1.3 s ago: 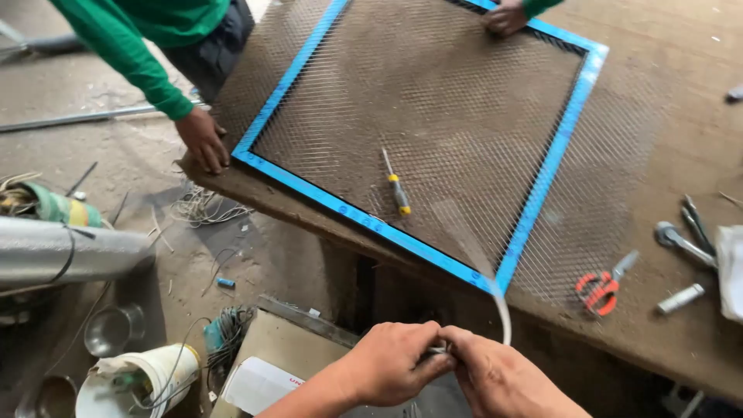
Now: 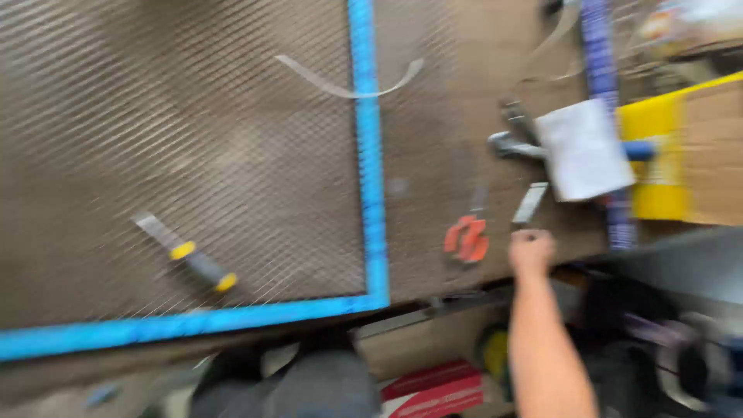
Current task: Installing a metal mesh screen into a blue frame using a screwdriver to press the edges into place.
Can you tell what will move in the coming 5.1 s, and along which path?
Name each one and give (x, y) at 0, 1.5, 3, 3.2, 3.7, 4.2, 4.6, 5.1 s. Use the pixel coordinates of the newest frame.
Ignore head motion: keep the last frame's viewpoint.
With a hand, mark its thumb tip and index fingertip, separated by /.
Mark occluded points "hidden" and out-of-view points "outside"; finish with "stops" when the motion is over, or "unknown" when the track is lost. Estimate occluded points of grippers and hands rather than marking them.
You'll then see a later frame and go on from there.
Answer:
yellow and black screwdriver: (188, 254) outside outside outside outside outside outside (6, 373)
right hand: (518, 232)/(523, 234) outside/(35, 282) outside outside outside outside outside (23, 393)/(80, 372)

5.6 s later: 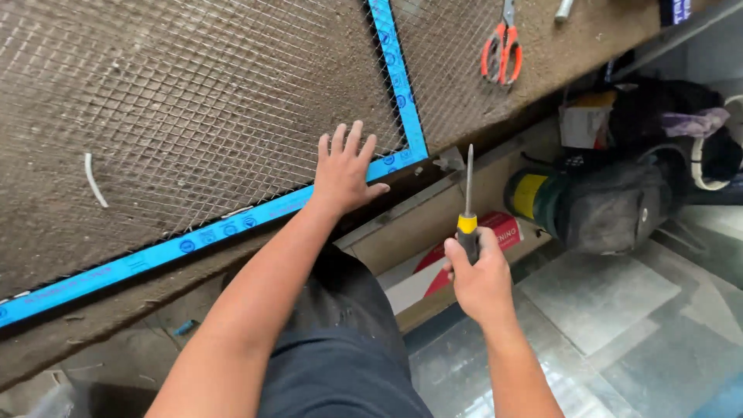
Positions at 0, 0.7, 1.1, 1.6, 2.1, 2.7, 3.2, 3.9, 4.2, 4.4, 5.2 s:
yellow and black screwdriver: (468, 221) (427, 170) (424, 170) (416, 168) (415, 153) (420, 168) (415, 169) (413, 162) (409, 169) (408, 168) (401, 166)
left hand: (381, 191)/(372, 139) (383, 178)/(365, 137) (385, 180)/(366, 140) (387, 177)/(366, 140) (389, 169)/(380, 143) (389, 171)/(380, 145) (388, 175)/(379, 146) (387, 171)/(377, 146) stops
right hand: (449, 241)/(457, 242) (433, 191)/(435, 161) (433, 189)/(429, 163) (433, 192)/(421, 160) (433, 163)/(427, 146) (426, 181)/(428, 162) (424, 186)/(423, 164) (423, 178)/(423, 154) (423, 186)/(416, 165) (422, 186)/(416, 164) (414, 173)/(413, 166)

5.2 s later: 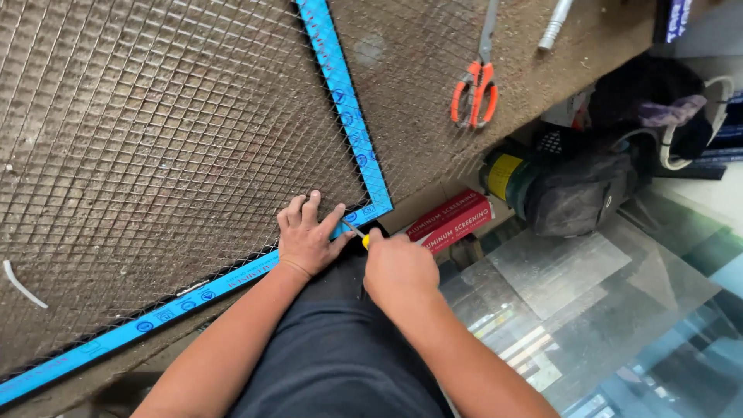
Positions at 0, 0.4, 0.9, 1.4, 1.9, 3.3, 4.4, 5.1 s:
yellow and black screwdriver: (366, 240) (368, 252) (378, 242) (96, 253) (27, 283) (372, 236) (397, 240) (384, 238)
short white spline piece: (21, 287) (21, 287) (21, 287) (21, 287) (21, 287) (351, 214) stops
left hand: (351, 229)/(341, 206) (352, 230)/(341, 207) (349, 232)/(340, 208) (367, 231)/(354, 193) (356, 232)/(342, 216) (351, 235)/(339, 212) stops
right hand: (379, 253)/(378, 237) (377, 272)/(384, 244) (385, 252)/(394, 253) (112, 255)/(109, 249) (65, 267)/(45, 265) (380, 225)/(357, 218) (413, 256)/(399, 228) (395, 255)/(397, 233)

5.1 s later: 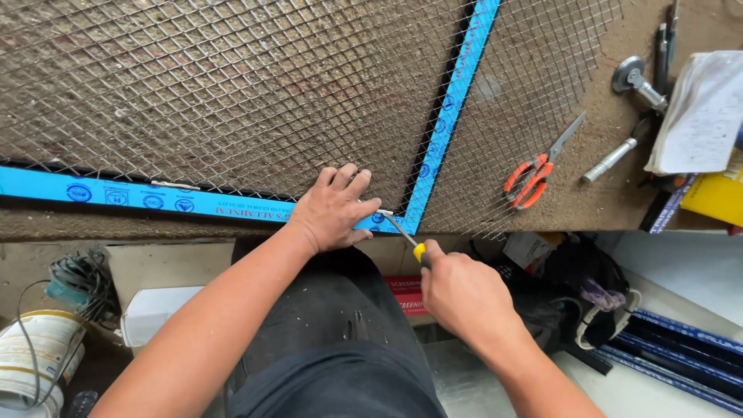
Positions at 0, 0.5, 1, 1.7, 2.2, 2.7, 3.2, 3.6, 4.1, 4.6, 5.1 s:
yellow and black screwdriver: (419, 250) (407, 243) (410, 246) (412, 248) (423, 243) (409, 249) (408, 249) (417, 231) (417, 245) (436, 220) (496, 204)
short white spline piece: (385, 212) (382, 212) (385, 215) (380, 212) (379, 211) (376, 209) (376, 210) (380, 208) (382, 212) (376, 211) (370, 210)
left hand: (365, 236)/(374, 203) (365, 236)/(370, 205) (365, 239)/(377, 203) (373, 233)/(368, 210) (375, 228)/(368, 207) (373, 230)/(368, 206) (372, 231)/(367, 208) (380, 230)/(358, 216) (381, 224)/(360, 213) (384, 228)/(370, 212) (354, 249)/(345, 235)
right hand: (425, 271)/(431, 252) (409, 260)/(421, 246) (413, 261)/(419, 235) (421, 269)/(432, 249) (433, 263)/(428, 231) (415, 275)/(419, 242) (416, 274)/(418, 240) (428, 247)/(424, 233) (424, 264)/(425, 243) (455, 239)/(460, 244) (499, 240)/(508, 223)

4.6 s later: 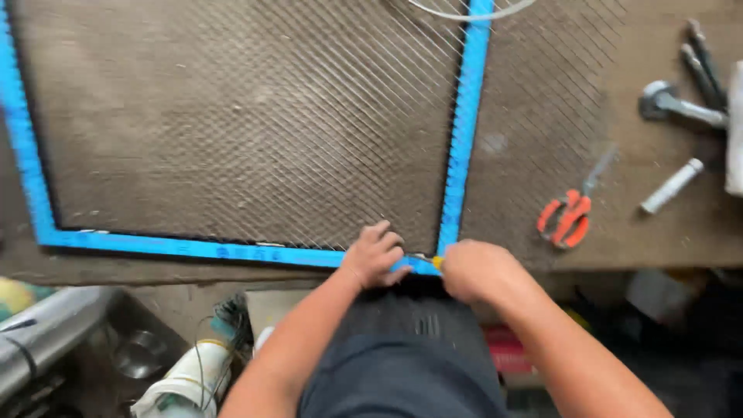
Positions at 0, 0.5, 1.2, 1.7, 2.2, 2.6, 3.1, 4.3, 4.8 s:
yellow and black screwdriver: (437, 264) (481, 253) (301, 284) (300, 275) (312, 260) (312, 253) (319, 264) (338, 269) (332, 276)
left hand: (410, 273)/(397, 260) (382, 289)/(372, 278) (325, 273)/(323, 242) stops
right hand: (452, 279)/(462, 283) (493, 279)/(511, 264) (339, 311)/(359, 291) (340, 307)/(358, 292) (351, 288)/(364, 278) (353, 292)/(365, 273) (357, 297)/(371, 279) (370, 303)/(387, 286) (364, 299)/(386, 301)

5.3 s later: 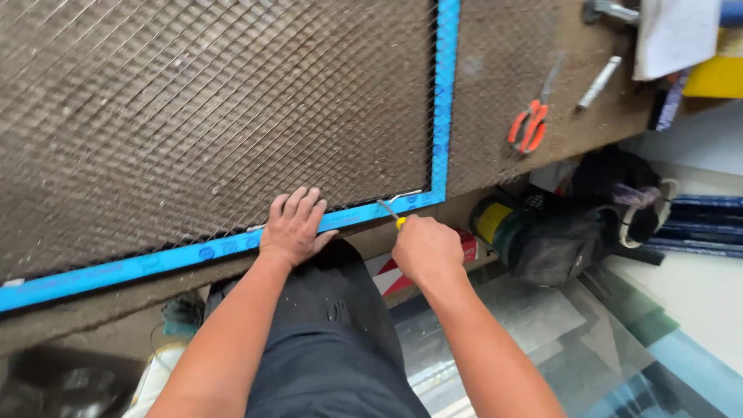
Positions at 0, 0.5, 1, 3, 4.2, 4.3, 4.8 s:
yellow and black screwdriver: (401, 222) (412, 226) hidden (354, 174) stops
orange-handled scissors: (535, 114) (535, 114) (535, 114) (154, 364) (387, 85) (380, 93) (384, 107)
left hand: (336, 234)/(323, 205) (336, 235)/(324, 206) (334, 237)/(325, 207) outside/(152, 357) unknown
right hand: (408, 239)/(417, 244) (418, 242)/(430, 236) (420, 226)/(423, 234) (231, 334)/(223, 327) (375, 112)/(389, 89) (375, 118)/(388, 97) (373, 185)/(391, 154)

